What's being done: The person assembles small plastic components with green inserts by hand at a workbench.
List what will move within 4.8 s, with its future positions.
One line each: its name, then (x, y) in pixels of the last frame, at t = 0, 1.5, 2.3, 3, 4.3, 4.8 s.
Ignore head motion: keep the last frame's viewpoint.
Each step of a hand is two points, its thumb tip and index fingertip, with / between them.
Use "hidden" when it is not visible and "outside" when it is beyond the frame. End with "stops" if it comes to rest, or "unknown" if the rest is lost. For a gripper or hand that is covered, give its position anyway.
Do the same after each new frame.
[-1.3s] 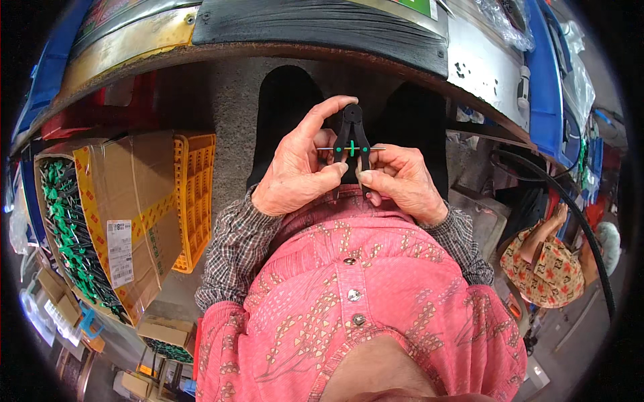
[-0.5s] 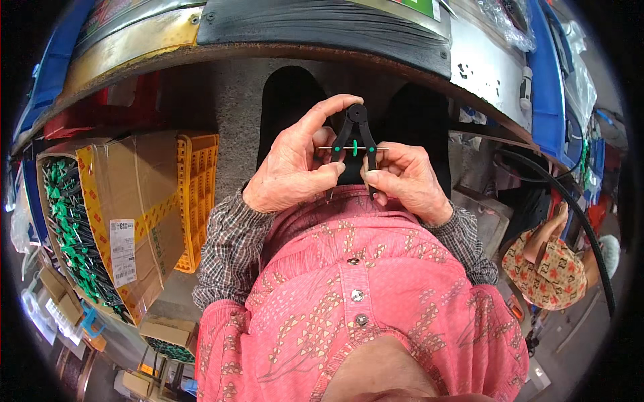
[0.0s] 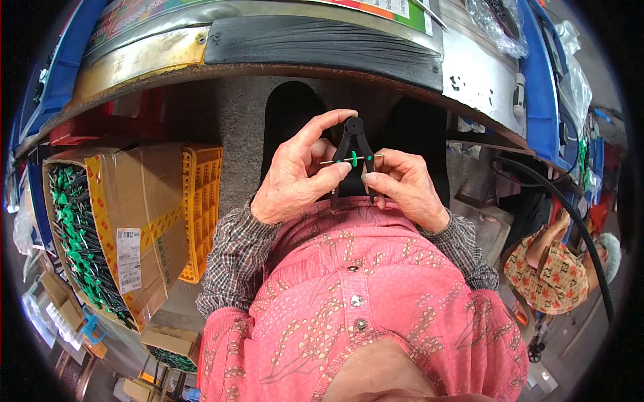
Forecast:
black drawing compass with green adjusting wheel: (354, 153) (359, 162) (358, 160) (355, 164) (359, 166) (358, 168)
left hand: (343, 174)/(346, 116) (350, 134)/(354, 126) (353, 136)/(355, 127) (341, 150)/(347, 129) (351, 139)/(356, 134) (353, 139)/(357, 135)
right hand: (366, 176)/(368, 179) (393, 179)/(337, 182) (362, 179)/(344, 179) (369, 181)/(361, 198) (380, 185)/(339, 183) (378, 187)/(341, 187)

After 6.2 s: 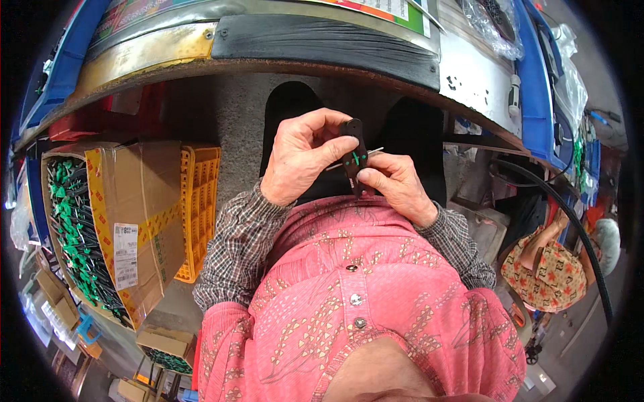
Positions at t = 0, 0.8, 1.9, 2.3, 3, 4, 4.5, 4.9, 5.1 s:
left hand: (355, 143)/(355, 126) (347, 136)/(352, 129) (350, 137)/(358, 136) (349, 134)/(356, 134) (357, 182)/(350, 154) (346, 182)/(344, 163) (343, 184)/(340, 166) (338, 141)/(342, 135) (340, 131)/(341, 133)
right hand: (360, 173)/(353, 174) (359, 175)/(357, 177) (366, 177)/(345, 187) (355, 176)/(346, 183) (361, 167)/(352, 170) (359, 172)/(356, 180) stops

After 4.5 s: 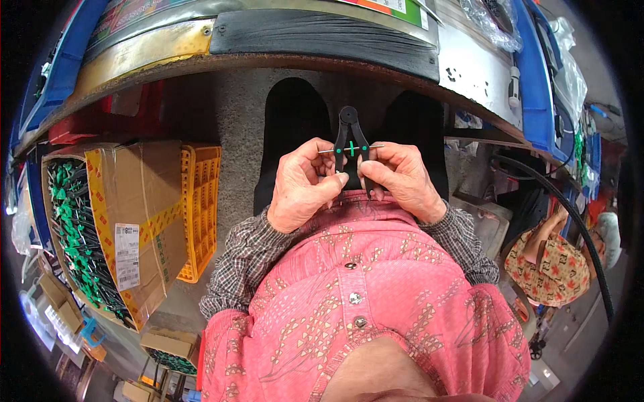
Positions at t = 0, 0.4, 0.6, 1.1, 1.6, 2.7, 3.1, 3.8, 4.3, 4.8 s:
black drawing compass with green adjusting wheel: (351, 144) (347, 145) (345, 149) (349, 154) (351, 158) (354, 157) (349, 158) hidden (59, 54) hidden
left hand: (344, 179)/(342, 161) (339, 135)/(342, 130) (340, 126)/(341, 127) (346, 127)/(348, 127) (348, 125)/(351, 125) (352, 124)/(358, 125) (351, 122)/(356, 124) unknown
right hand: (362, 166)/(360, 173) (358, 166)/(357, 174) (356, 170)/(357, 177) (360, 178)/(338, 175) (364, 182)/(343, 180) (363, 182)/(342, 176) (351, 182)/(337, 171) (347, 164)/(338, 162) (345, 160)/(338, 161) unknown

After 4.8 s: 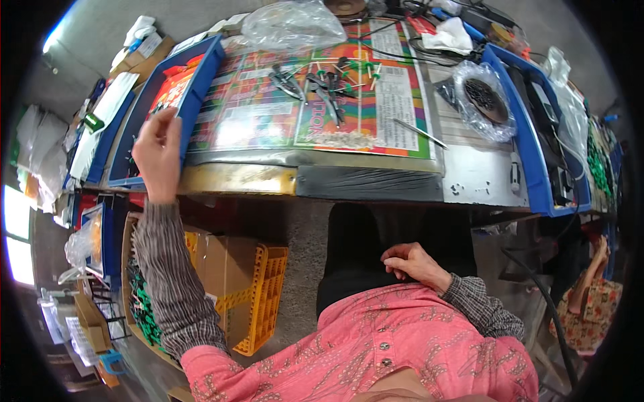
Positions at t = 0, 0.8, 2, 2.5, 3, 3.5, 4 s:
left hand: (177, 120)/(173, 113) (375, 172)/(373, 161) (413, 186)/(419, 166) (407, 193)/(400, 175) (394, 200)/(397, 179) (393, 198)/(396, 178) (471, 185)/(471, 161)

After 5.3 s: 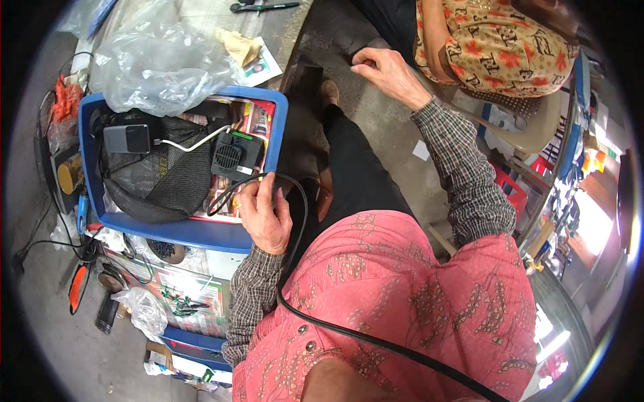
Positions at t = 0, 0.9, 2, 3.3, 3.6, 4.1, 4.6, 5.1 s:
left hand: (275, 193)/(266, 173) (267, 199)/(269, 177) (265, 207)/(254, 186) (287, 185)/(285, 162) (292, 194)/(289, 168) (303, 195)/(292, 169) (306, 214)/(297, 194) (307, 205)/(298, 184)
right hand: (355, 66)/(358, 61) (327, 106)/(327, 99) (294, 169)/(297, 171) outside unknown

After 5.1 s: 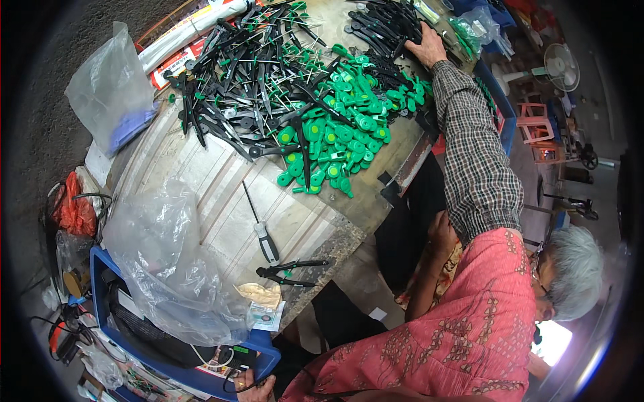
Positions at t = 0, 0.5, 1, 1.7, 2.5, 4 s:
bunch of black compass bodies: (408, 27) (406, 25) (409, 17) (87, 316) (128, 391) (147, 382)
thin metal rod tool: hidden hidden hidden hidden (173, 394) (194, 394)
left hand: (274, 385)/(272, 375) (269, 382)/(270, 375) (268, 382)/(275, 375) (273, 376)/(280, 367) outside/(191, 401) (199, 392)/(193, 388)
right hand: (404, 41)/(421, 20) (405, 37)/(418, 20) (409, 26)/(423, 17) (163, 192)/(174, 145) (135, 386)/(129, 376) (171, 394)/(164, 382)

